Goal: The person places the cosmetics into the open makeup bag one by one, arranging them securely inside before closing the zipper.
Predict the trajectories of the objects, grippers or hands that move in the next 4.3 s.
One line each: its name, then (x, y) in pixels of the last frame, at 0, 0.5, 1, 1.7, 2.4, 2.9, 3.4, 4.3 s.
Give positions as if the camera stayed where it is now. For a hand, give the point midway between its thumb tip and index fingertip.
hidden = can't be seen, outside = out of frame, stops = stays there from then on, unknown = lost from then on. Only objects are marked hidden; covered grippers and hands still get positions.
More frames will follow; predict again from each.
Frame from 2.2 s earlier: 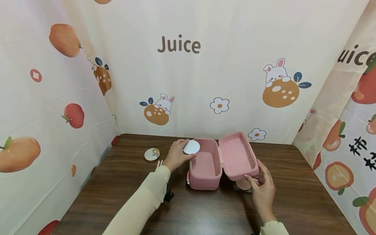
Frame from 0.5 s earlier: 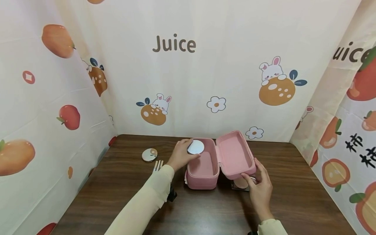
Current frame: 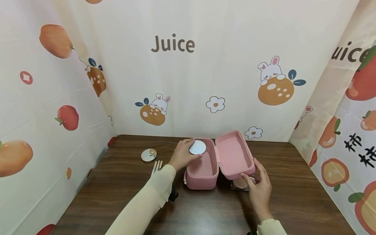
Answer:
round mirrored compact: (197, 148) (199, 147) (200, 146) (203, 147) (204, 148) stops
left hand: (199, 148) (200, 148) (201, 148) (204, 147) (205, 148) (206, 149) (206, 150) (206, 153)

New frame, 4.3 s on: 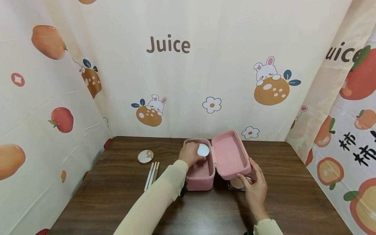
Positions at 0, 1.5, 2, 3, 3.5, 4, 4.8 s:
left hand: (203, 154) (203, 155) (203, 155) (203, 158) (203, 160) stops

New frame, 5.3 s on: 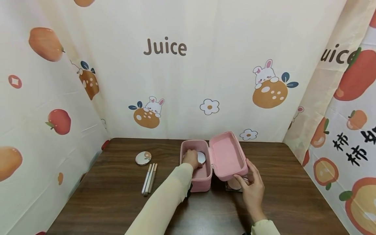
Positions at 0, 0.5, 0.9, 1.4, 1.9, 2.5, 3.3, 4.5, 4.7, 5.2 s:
left hand: (200, 163) (199, 161) (199, 161) (202, 159) (197, 145) (183, 143) (161, 149) (143, 157) stops

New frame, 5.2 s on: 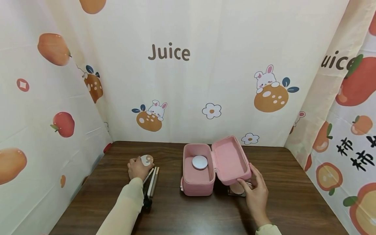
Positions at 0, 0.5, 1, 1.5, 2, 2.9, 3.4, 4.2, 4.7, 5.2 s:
round mirrored compact: (147, 160) (146, 160) (146, 160) (146, 160) (146, 160) (149, 157) (154, 153) (158, 151) (160, 150) (164, 149)
left hand: (145, 162) (144, 162) (145, 162) (144, 162) (144, 161) (148, 157) (153, 153) (156, 152) (159, 151) (164, 149)

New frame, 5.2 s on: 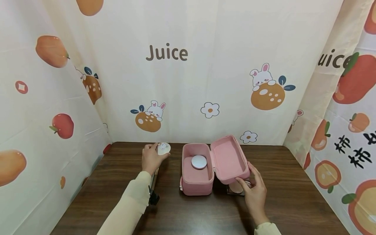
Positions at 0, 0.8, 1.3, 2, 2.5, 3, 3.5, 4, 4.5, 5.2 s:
round mirrored compact: (163, 149) (170, 149) (173, 149) (177, 148) (181, 148) (185, 147) (193, 149) (199, 150) (202, 152) (203, 153)
left hand: (163, 150) (169, 150) (173, 149) (177, 149) (181, 148) (185, 148) (193, 149) (199, 152) (203, 153) (203, 153)

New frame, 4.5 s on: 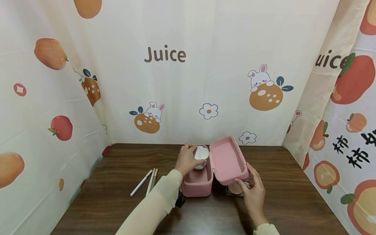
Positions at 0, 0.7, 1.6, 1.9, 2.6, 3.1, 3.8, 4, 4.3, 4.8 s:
left hand: (202, 154) (202, 154) (201, 155) (201, 155) (201, 158) (200, 160) stops

